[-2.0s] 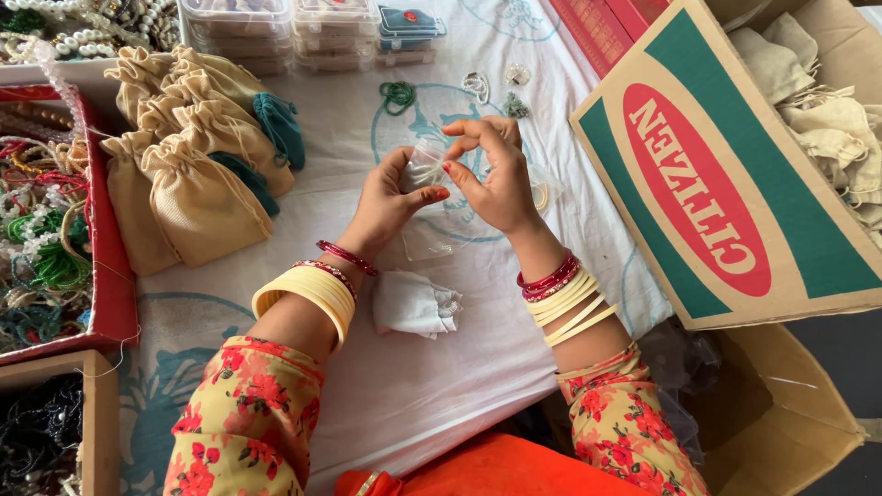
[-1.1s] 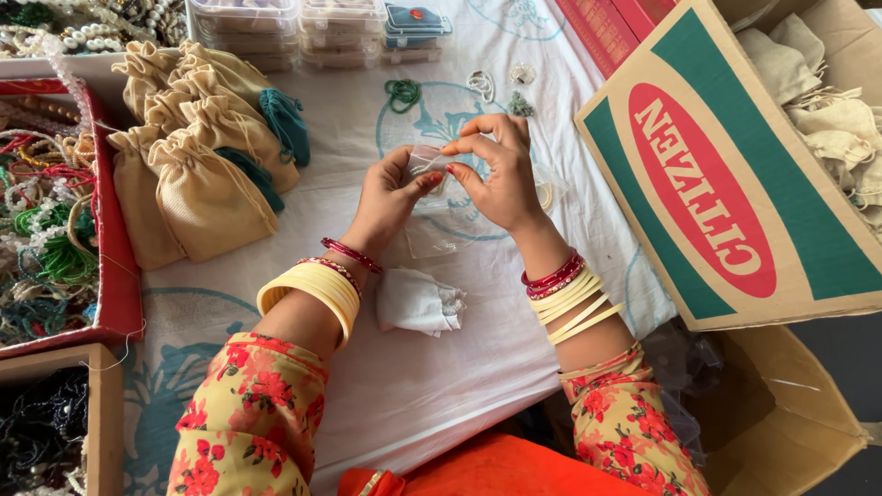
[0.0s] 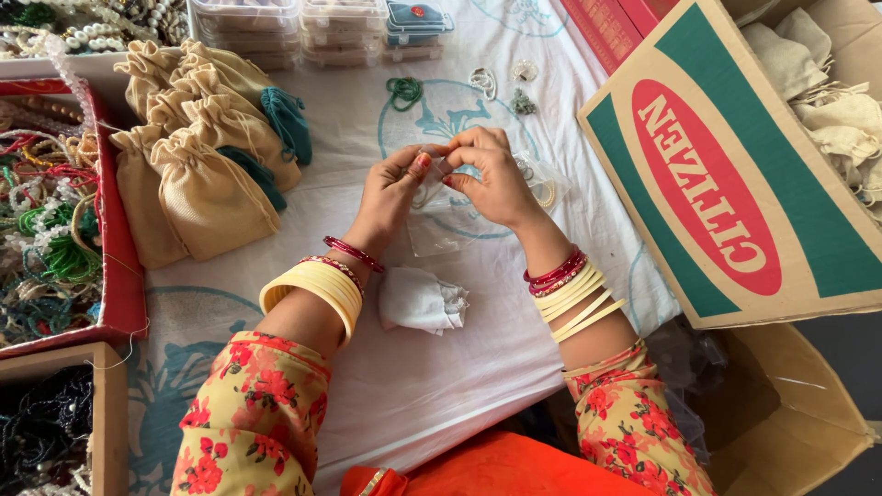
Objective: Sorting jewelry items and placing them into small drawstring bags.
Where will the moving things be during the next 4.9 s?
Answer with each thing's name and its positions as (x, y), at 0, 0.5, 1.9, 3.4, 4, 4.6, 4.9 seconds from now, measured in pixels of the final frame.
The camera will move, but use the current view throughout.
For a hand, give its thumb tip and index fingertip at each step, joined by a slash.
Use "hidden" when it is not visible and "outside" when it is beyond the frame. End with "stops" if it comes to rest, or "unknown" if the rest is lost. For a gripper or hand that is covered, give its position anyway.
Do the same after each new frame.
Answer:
small clear plastic bag with pale green beads: (433, 179) (436, 177) hidden (560, 163) stops
small clear plastic zip bag: (434, 237) (434, 237) (423, 179) (430, 177) (433, 174) (427, 182) (426, 176)
left hand: (427, 155)/(444, 151) (437, 174)/(432, 148) (444, 186)/(424, 154) (445, 195)/(438, 148) (444, 196)/(434, 147) (446, 197)/(437, 170) (448, 188)/(427, 157)
right hand: (445, 180)/(448, 169) (453, 174)/(453, 147) (503, 147)/(492, 138) (441, 194)/(438, 168) (441, 192)/(442, 184) (450, 196)/(440, 191) (470, 153)/(473, 113)

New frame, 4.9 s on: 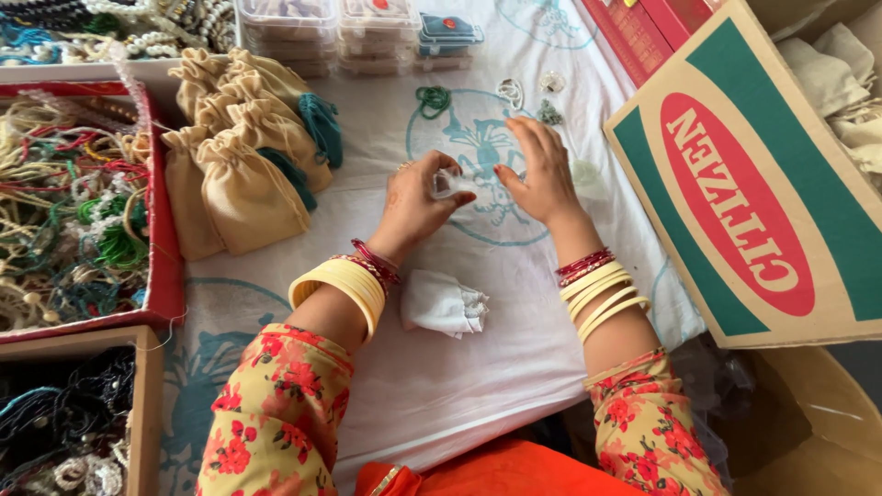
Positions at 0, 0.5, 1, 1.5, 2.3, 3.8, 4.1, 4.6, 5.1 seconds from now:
grey-green bead bracelet: (549, 113) (549, 113) (538, 121) (524, 129) (454, 200) (455, 187) (460, 179) (455, 185) (451, 189)
right hand: (496, 165)/(500, 126) (511, 170)/(511, 148) (533, 133)/(539, 107) (528, 133)/(529, 121) (465, 198)/(455, 183) (469, 184)/(471, 179) (475, 187)/(465, 156) (472, 184)/(469, 169) (479, 197)/(469, 185)

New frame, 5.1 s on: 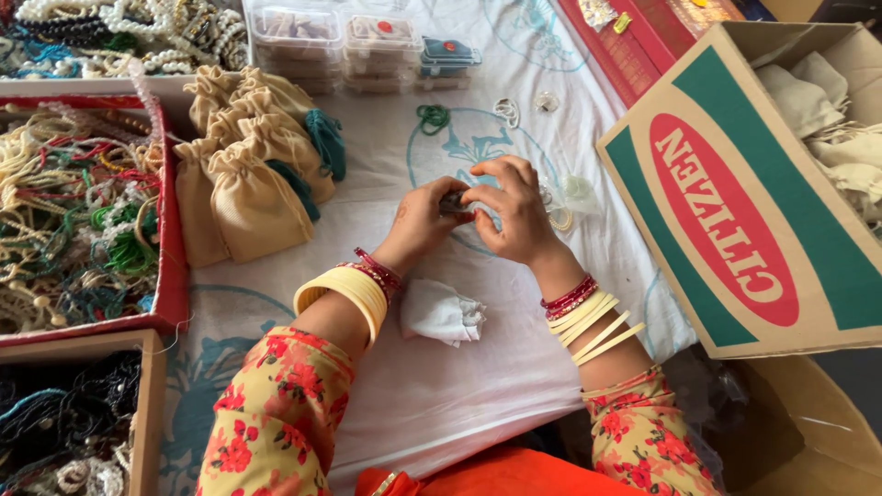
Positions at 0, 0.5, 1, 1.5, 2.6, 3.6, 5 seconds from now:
small clear plastic zip bag: (456, 203) (453, 204) (458, 201) (457, 205) (459, 198) (499, 197) (581, 182)
grey-green bead bracelet: (452, 203) (450, 204) (455, 203) hidden (459, 204) (497, 199) (579, 179)
left hand: (473, 215)/(465, 191) (469, 215)/(463, 165) (471, 218)/(470, 166) (469, 216)/(457, 152) (456, 182)/(462, 185) (474, 212)/(474, 194) (453, 214)/(456, 203)
right hand: (479, 211)/(470, 200) (468, 214)/(469, 204) (465, 202)/(474, 195) (473, 207)/(472, 195) (477, 203)/(493, 195) (515, 180)/(514, 177) outside

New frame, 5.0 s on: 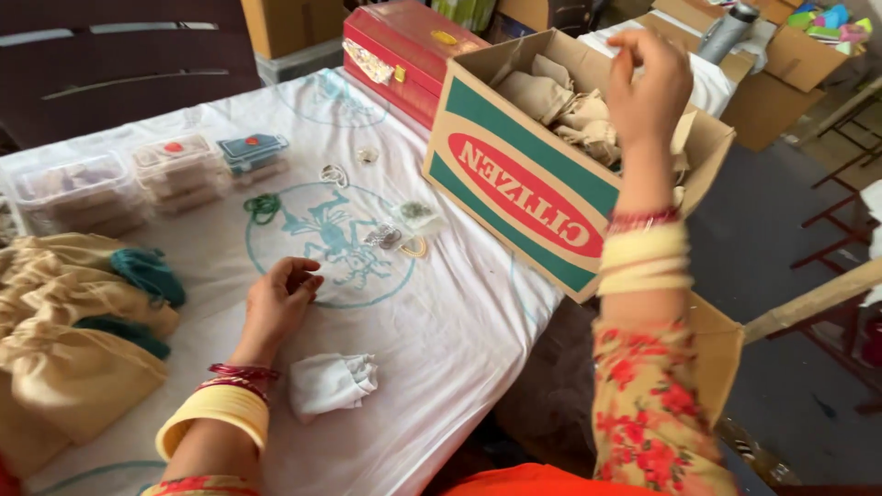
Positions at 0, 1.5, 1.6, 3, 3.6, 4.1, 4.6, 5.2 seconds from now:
small clear bag with dark and silver beads: (386, 238) (386, 238) (386, 238) (386, 238) (373, 227) (350, 230) (290, 260) hidden
beige drawstring pouch: hidden (252, 292) (289, 313) (290, 273) (292, 295) (283, 284) (291, 282) (285, 289)
beige drawstring pouch: hidden (191, 342) (212, 373) (177, 376) stops
white cloth pouch: (332, 383) (320, 443) (330, 440) stops
left hand: (315, 280)/(315, 268) (308, 381)/(290, 356) (264, 341)/(272, 315) (283, 305)/(269, 294) (303, 304)/(265, 258) (304, 299)/(245, 251) (299, 295)/(256, 251) (302, 296)/(254, 248)
right hand: (621, 53)/(615, 43) (282, 277)/(281, 258) (296, 295)/(282, 288) (307, 271)/(290, 252) (370, 214)/(367, 197) (353, 216)/(357, 209) (295, 254)/(294, 228) (289, 277)/(285, 268)

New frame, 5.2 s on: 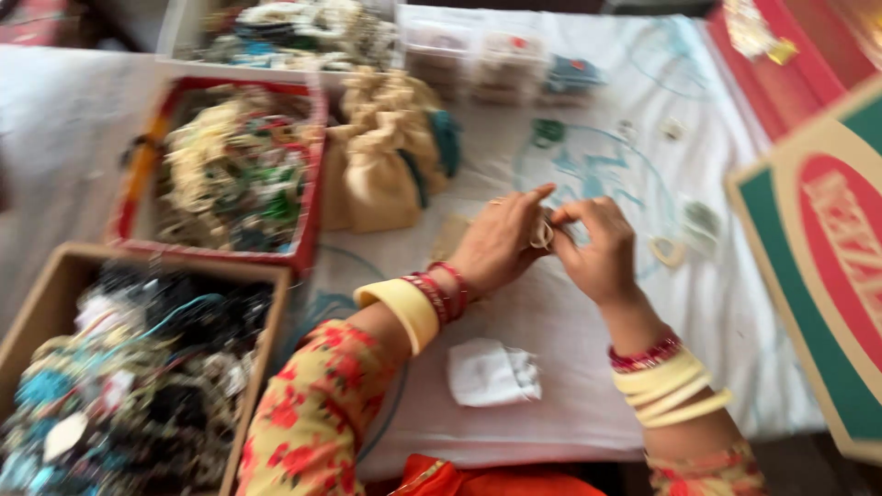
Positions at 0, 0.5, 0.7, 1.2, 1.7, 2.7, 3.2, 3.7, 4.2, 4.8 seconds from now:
beige drawstring pouch: (542, 233) (549, 230) (543, 248) (531, 219) (530, 229) (456, 170) stops
left hand: (552, 248)/(551, 184) (557, 262)/(557, 205) (552, 241)/(564, 221) (524, 192)/(533, 182) (449, 146)/(466, 162) (473, 145)/(446, 124) (485, 178)/(473, 162) (540, 229)/(538, 223) (537, 232)/(540, 227) (535, 204)/(536, 192)
right hand: (554, 226)/(560, 217) (564, 228)/(573, 219) (556, 231)/(565, 219) (565, 229)/(581, 210) (610, 261)/(581, 265) (626, 202)/(602, 198) (616, 202)/(594, 196) outside outside outside

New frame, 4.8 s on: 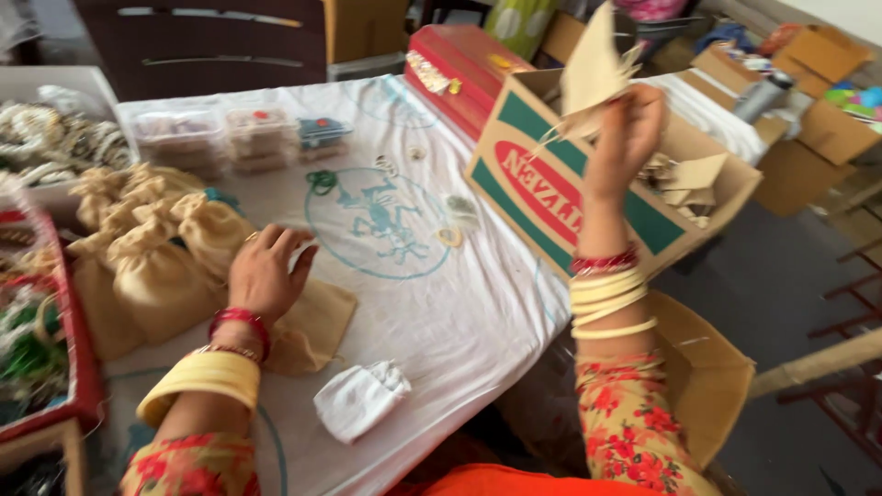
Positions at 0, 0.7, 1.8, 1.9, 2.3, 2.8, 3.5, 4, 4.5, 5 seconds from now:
small clear plastic zip bag: (462, 207) (462, 207) (450, 203) (421, 197) (361, 249) (346, 247) (372, 251) hidden hidden hidden
grey-green bead bracelet: (460, 204) (460, 204) (449, 202) (423, 195) hidden hidden hidden hidden hidden hidden
beige drawstring pouch: (593, 72) (330, 263) (336, 253) (342, 253) (337, 251) (319, 250) (349, 257) (357, 263) (347, 254) (364, 232)
left hand: (313, 250)/(308, 239) (335, 269)/(321, 262) (339, 280)/(328, 234) (333, 269)/(326, 246) (331, 264)/(323, 252) (328, 258)/(318, 240) (363, 269)/(349, 228) (356, 263)/(348, 225) (330, 237)/(335, 217) (320, 260)/(327, 245)
right hand: (619, 97)/(619, 96) (343, 256)/(335, 234) (441, 204)/(437, 192) (418, 199)/(418, 180) (366, 241)/(357, 239) (347, 266)/(350, 220) (362, 250)/(358, 237) (355, 265)/(361, 242) (367, 240)/(371, 229) (442, 177)/(433, 191)

